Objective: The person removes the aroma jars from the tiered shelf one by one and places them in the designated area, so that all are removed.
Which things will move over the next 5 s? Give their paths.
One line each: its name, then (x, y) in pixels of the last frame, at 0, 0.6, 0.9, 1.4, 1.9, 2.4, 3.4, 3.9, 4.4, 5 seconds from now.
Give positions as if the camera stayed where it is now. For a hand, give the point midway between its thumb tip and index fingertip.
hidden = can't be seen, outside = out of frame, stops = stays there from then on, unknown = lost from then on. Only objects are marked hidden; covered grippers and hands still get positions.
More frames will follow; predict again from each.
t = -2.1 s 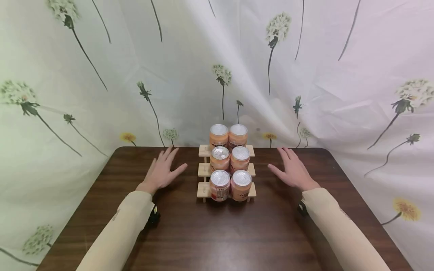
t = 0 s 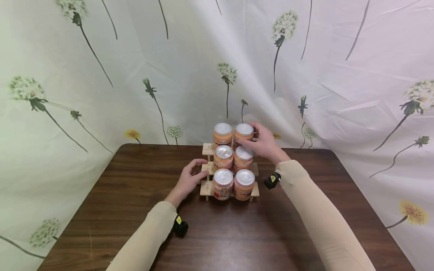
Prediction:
orange can with silver top: (244, 134) (254, 134) (265, 135) (274, 141) (271, 151) (267, 159) (266, 162) stops
right hand: (233, 133) (244, 132) (255, 132) (264, 138) (262, 148) (258, 156) (258, 160) (260, 151) (246, 134) (224, 132)

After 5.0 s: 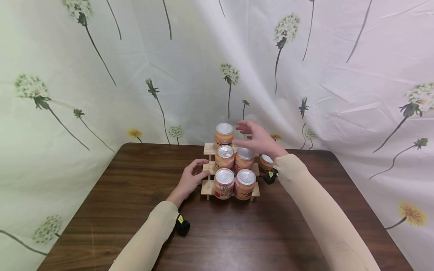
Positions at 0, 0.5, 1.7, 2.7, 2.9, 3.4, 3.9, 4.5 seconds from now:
orange can with silver top: (224, 134) (225, 134) (230, 132) (271, 134) (277, 138) (288, 144) (291, 155) (289, 162)
right hand: (226, 132) (218, 132) (220, 130) (262, 130) (268, 134) (279, 140) (283, 152) (281, 159)

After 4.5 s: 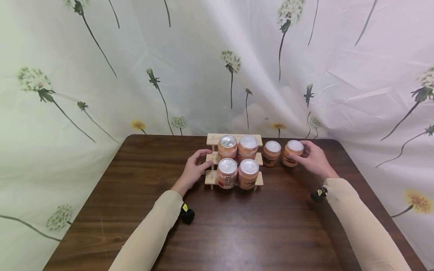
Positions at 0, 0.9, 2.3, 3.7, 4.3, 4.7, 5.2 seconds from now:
orange can with silver top: (248, 147) (248, 147) (247, 147) (254, 144) (265, 141) (275, 145) (281, 153)
right hand: (285, 150) (284, 152) (239, 144) (244, 140) (256, 137) (266, 141) (273, 148)

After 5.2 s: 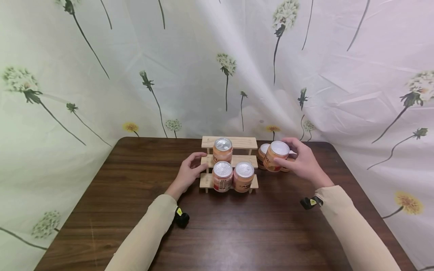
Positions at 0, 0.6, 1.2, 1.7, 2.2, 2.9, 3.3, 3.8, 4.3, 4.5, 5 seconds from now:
orange can with silver top: (277, 155) (275, 167) (271, 173) (271, 173) (270, 173) (267, 174) stops
right hand: (268, 150) (265, 163) (260, 170) (261, 169) (260, 168) (251, 150) (229, 147) (215, 147) stops

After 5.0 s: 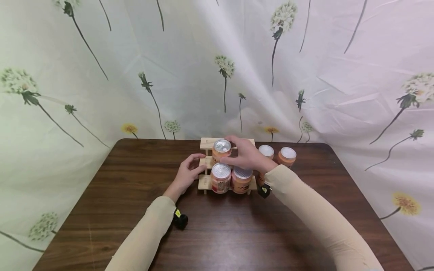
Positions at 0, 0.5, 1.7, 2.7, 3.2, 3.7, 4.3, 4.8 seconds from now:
orange can with pull-tab top: (222, 151) (227, 147) (266, 145) (296, 158) (295, 168) (290, 175) stops
right hand: (212, 151) (217, 147) (257, 142) (289, 156) (287, 165) (282, 173) stops

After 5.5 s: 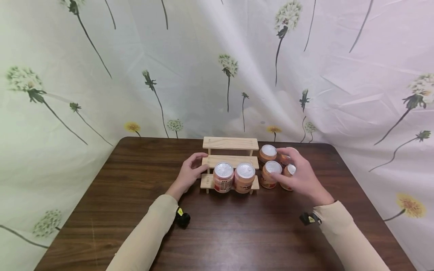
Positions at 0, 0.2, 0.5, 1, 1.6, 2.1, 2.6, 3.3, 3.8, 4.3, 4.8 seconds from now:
orange can with silver top: (244, 177) (244, 177) (244, 177) (244, 177) (250, 177) (260, 180) (269, 185) (274, 192) stops
right hand: (264, 163) (251, 168) (238, 173) (234, 174) (240, 174) (250, 177) (258, 182) (265, 189) stops

